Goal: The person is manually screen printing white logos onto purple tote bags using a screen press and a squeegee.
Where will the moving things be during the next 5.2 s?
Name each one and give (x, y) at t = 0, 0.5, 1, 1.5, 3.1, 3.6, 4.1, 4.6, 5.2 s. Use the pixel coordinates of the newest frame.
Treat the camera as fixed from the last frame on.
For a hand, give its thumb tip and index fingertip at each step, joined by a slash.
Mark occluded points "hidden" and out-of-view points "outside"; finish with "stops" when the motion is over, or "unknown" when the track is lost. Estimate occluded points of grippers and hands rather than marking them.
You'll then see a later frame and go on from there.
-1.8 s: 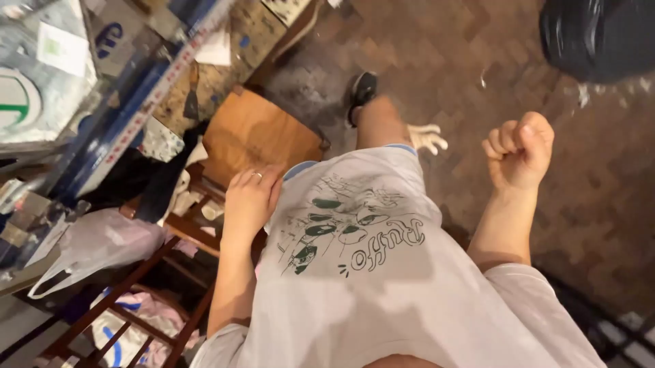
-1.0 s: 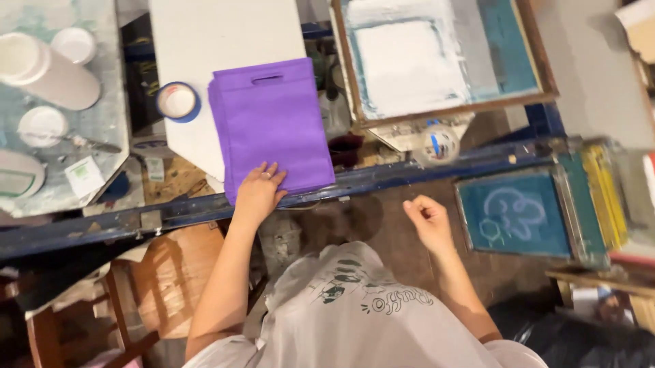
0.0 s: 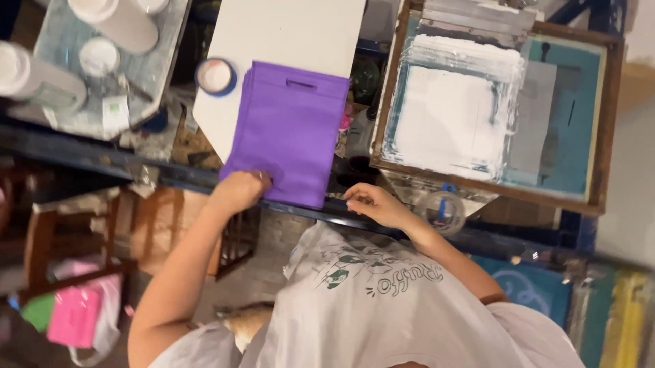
purple tote bag: (292, 135) (387, 235) (374, 250) (387, 222) (439, 112) (443, 110) (446, 109) (447, 146) hidden
wooden screen printing frame: (496, 102) (496, 102) (496, 106) (534, 86) hidden (626, 33) outside (535, 85) (487, 105)
metal squeegee: (477, 18) (477, 18) hidden hidden hidden hidden hidden hidden (465, 11)
left hand: (262, 189)/(262, 188) (413, 289)/(408, 284) (395, 144)/(368, 154) (402, 128)/(383, 130) unknown
right hand: (347, 203)/(344, 199) (410, 217)/(401, 193) (409, 256)/(390, 220) (428, 240)/(413, 196) (468, 126)/(483, 89) (471, 127)/(483, 90) (424, 122)/(427, 98) (443, 187)/(428, 173) (481, 27)/outside

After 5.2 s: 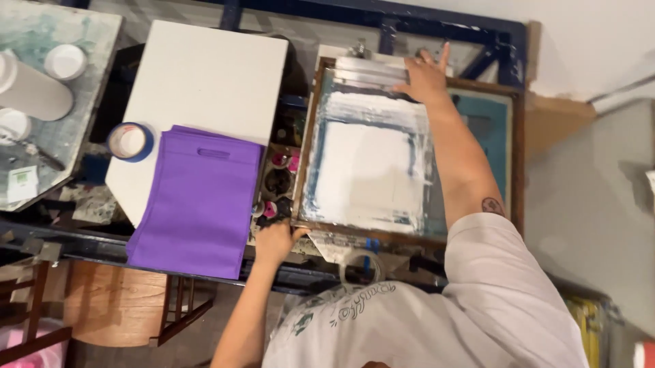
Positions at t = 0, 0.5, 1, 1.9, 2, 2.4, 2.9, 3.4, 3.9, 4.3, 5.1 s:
metal squeegee: (377, 72) (365, 102) (372, 113) (366, 164) (363, 173) (356, 213) (358, 209) (368, 113) (368, 127) (363, 150) (352, 207)
left hand: (309, 230)/(287, 232) (319, 161)/(295, 138) (333, 117)/(334, 116) (330, 164)/(330, 161) (325, 174)/(327, 170) (321, 208)/(322, 206) (323, 215)/(323, 207) (335, 119)/(335, 111) (334, 131)/(334, 124) (330, 152)/(331, 147) (316, 207)/(317, 202)
right hand: (389, 88)/(404, 61) (381, 120)/(393, 104) (375, 135)/(395, 120) (374, 179)/(401, 167) (372, 183)/(399, 176) (367, 222)/(392, 214) (370, 227)/(392, 210) (377, 131)/(391, 113) (378, 139)/(401, 127) (373, 162)/(397, 149) (361, 219)/(388, 209)

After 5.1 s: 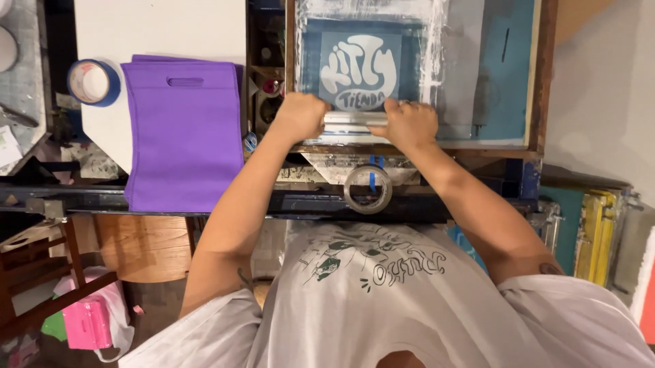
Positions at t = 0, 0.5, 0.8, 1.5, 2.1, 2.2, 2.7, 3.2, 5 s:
wooden screen printing frame: (418, 63) (418, 63) (418, 63) (418, 63) (418, 63) (418, 63) (418, 63) (418, 63) (442, 38)
metal squeegee: (355, 121) (360, 99) (363, 15) outside (358, 116) (359, 85) outside (362, 37) hidden
left hand: (317, 127)/(317, 121) (321, 108)/(321, 103) (317, 24)/(320, 22) (323, 11)/outside (320, 126)/(315, 119) (320, 95)/(318, 86) (326, 10)/(326, 3) (328, 47)/(327, 39) (273, 96)/(256, 112)
right hand: (366, 131)/(395, 116) (375, 118)/(396, 94) (377, 33)/(404, 6) (378, 10)/outside (380, 130)/(399, 114) (376, 104)/(396, 87) (373, 16)/outside (366, 45)/(402, 29) unknown

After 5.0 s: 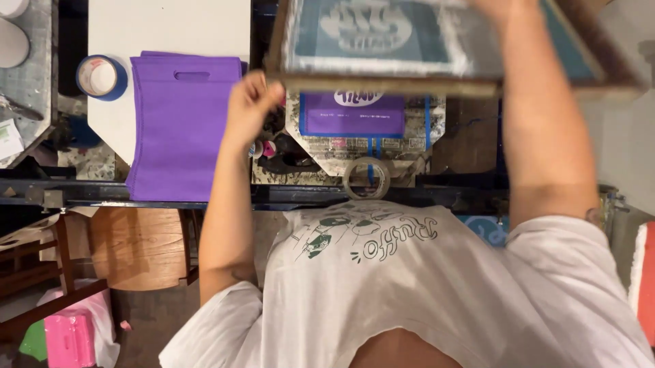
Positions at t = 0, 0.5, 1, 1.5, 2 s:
wooden screen printing frame: (440, 36) (434, 19) (424, 30) (409, 46) (415, 46)
metal squeegee: hidden hidden outside (361, 8) (363, 115)
left hand: (286, 84)/(270, 100) (273, 37)/(272, 52) (274, 113)/(277, 125) (288, 137)/(287, 148) (286, 134)/(292, 138)

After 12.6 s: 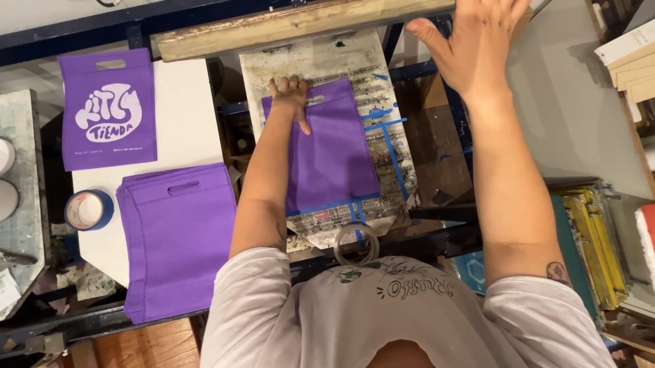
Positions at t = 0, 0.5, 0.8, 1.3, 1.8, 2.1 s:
purple tote bag: (325, 148) (323, 146) (323, 144) (323, 165) hidden hidden
wooden screen printing frame: hidden hidden hidden (388, 86) (368, 127) (362, 127)
left hand: (310, 135)/(307, 85) (309, 135)/(312, 81) (347, 148)/(330, 117) (361, 199)/(346, 164) (326, 275)/(312, 248) (318, 281)/(304, 258)

